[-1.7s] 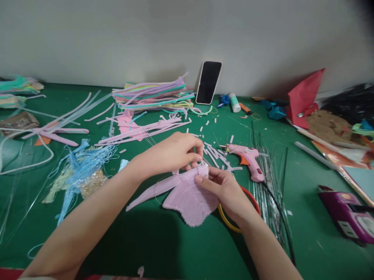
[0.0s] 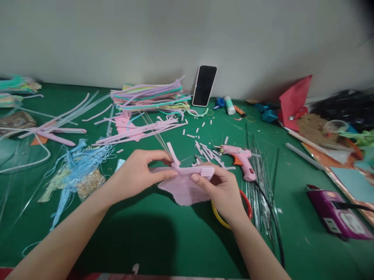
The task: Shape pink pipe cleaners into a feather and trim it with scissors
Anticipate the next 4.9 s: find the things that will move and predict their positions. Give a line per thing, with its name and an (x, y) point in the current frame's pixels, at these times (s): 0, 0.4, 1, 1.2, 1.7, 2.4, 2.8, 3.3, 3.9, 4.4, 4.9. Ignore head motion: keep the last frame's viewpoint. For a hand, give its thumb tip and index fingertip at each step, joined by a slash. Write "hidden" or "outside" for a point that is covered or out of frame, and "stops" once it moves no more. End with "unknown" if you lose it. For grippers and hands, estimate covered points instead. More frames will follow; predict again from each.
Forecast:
pink pipe cleaner feather: (184, 184) (172, 135) (198, 136) (189, 141) (189, 148) (184, 147) (184, 147) (185, 147) (186, 147) (185, 146) (188, 142)
left hand: (177, 171)/(174, 167) (159, 163)/(168, 167) (154, 149)/(149, 147) (178, 162)/(179, 166) (185, 170)/(185, 165) (182, 168)/(181, 168) (182, 167)/(181, 166) (181, 167)/(181, 166) (181, 165)/(181, 162) (180, 162)/(180, 160) (172, 155)/(175, 154)
right hand: (192, 175)/(194, 173) (209, 154)/(194, 163) (210, 158)/(206, 161) (204, 162)/(200, 165) (193, 168)/(188, 172) (198, 165)/(190, 166) (197, 166)/(194, 168) (195, 168)/(193, 167) (196, 169)/(195, 169) (195, 170)/(192, 170) (208, 160)/(200, 161)

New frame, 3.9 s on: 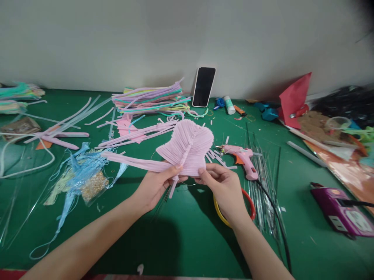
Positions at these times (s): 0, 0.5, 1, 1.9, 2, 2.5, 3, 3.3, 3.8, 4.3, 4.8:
pink pipe cleaner feather: (187, 148) (186, 147) (190, 143) (196, 150) (194, 151) (190, 152) (190, 153) (188, 155) (195, 152) (194, 147) (193, 149)
left hand: (183, 165)/(182, 162) (182, 162)/(182, 160) (173, 155)/(177, 154) (167, 151)/(176, 147) (165, 150)/(174, 146) (162, 148)/(175, 155) (161, 148)/(175, 156) (158, 146)/(174, 152) (185, 173)/(186, 162) (184, 167)/(181, 165) (181, 163)/(178, 163)
right hand: (198, 169)/(197, 169) (197, 170)/(194, 170) (209, 160)/(202, 161) (192, 168)/(193, 168) (191, 169)/(191, 170) (185, 172)/(185, 173) (184, 173)/(183, 173) (183, 174)/(181, 173) (191, 170)/(188, 172) (190, 172)/(189, 175) (186, 175)/(185, 176)

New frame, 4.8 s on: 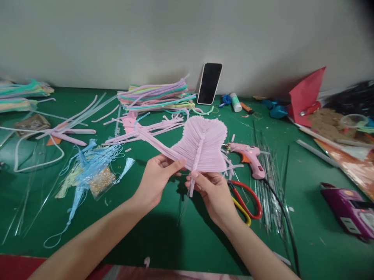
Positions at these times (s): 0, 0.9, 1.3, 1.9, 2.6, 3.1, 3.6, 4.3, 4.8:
left hand: (187, 160)/(183, 159) (187, 159)/(182, 159) (187, 160)/(183, 160) (191, 163)/(185, 164) (187, 158)/(184, 163) (183, 155)/(185, 159) (178, 150)/(181, 156) (174, 147)/(176, 153) (173, 146)/(174, 150)
right hand: (192, 172)/(191, 173) (190, 172)/(188, 171) (191, 172)/(189, 171) (196, 167)/(196, 163) (193, 169)/(195, 159) stops

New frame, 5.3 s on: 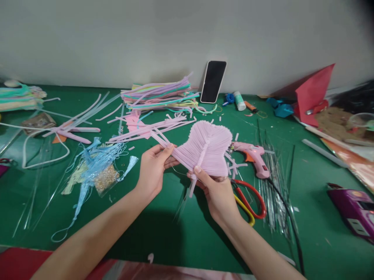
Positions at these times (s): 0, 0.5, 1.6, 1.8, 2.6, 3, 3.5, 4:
pink pipe cleaner feather: (204, 149) (198, 145) (197, 195) (190, 192) (184, 175) stops
left hand: (176, 144)/(176, 148) (171, 141)/(169, 144) (166, 156)/(175, 148) (200, 180)/(199, 175) (192, 159)/(189, 157) stops
right hand: (196, 166)/(197, 159) (201, 166)/(193, 164) (233, 189)/(225, 179) (214, 170)/(208, 171) (203, 158)/(199, 158) (196, 161)/(194, 166) (199, 167)/(197, 171) (203, 164)/(202, 170)

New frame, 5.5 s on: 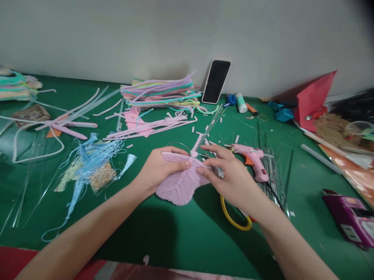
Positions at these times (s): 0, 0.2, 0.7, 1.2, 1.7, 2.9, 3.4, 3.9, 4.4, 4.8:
pink pipe cleaner feather: (182, 178) (182, 177) (180, 173) (180, 176) (178, 194) (178, 195) (182, 166) (181, 147) (171, 168) (174, 167)
left hand: (194, 164)/(187, 158) (194, 164)/(187, 158) (191, 159)/(184, 154) (192, 159)/(184, 153) (181, 177)/(179, 169) (179, 165)/(181, 162) (179, 163)/(182, 160) (164, 144)/(163, 139) (162, 178)/(167, 160) (176, 209)/(183, 177)
right hand: (199, 169)/(200, 174) (197, 171)/(198, 177) (207, 169)/(217, 166) (205, 178)/(207, 186) (202, 191)/(210, 202) (211, 186)/(210, 193) (212, 171)/(206, 178) (209, 161)/(203, 167) (204, 186)/(190, 178) (200, 186)/(197, 184)

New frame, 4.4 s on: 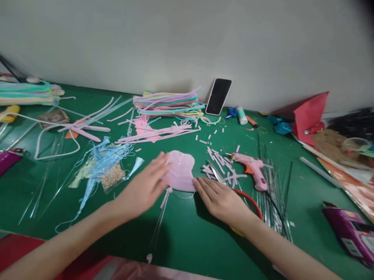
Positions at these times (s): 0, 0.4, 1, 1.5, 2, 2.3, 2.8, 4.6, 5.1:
pink pipe cleaner feather: (177, 171) (179, 172) (181, 170) (176, 167) (176, 168) (177, 166) (177, 166) (181, 158) (176, 165)
red and yellow scissors: (233, 191) (233, 191) (233, 191) (233, 191) (233, 191) (233, 191) (233, 191) hidden (225, 220)
left hand: (169, 179)/(174, 164) (180, 210)/(187, 181) (178, 209)/(185, 181) (182, 204)/(187, 182) (180, 204)/(190, 185) (178, 201)/(189, 183) (176, 199)/(187, 185) (201, 176)/(204, 177) (202, 183)/(203, 187)
right hand: (207, 191)/(194, 182) (203, 190)/(200, 188) (214, 203)/(200, 181) (211, 202)/(206, 188) (201, 195)/(202, 196) (194, 193)/(199, 202) (190, 195)/(192, 213) unknown

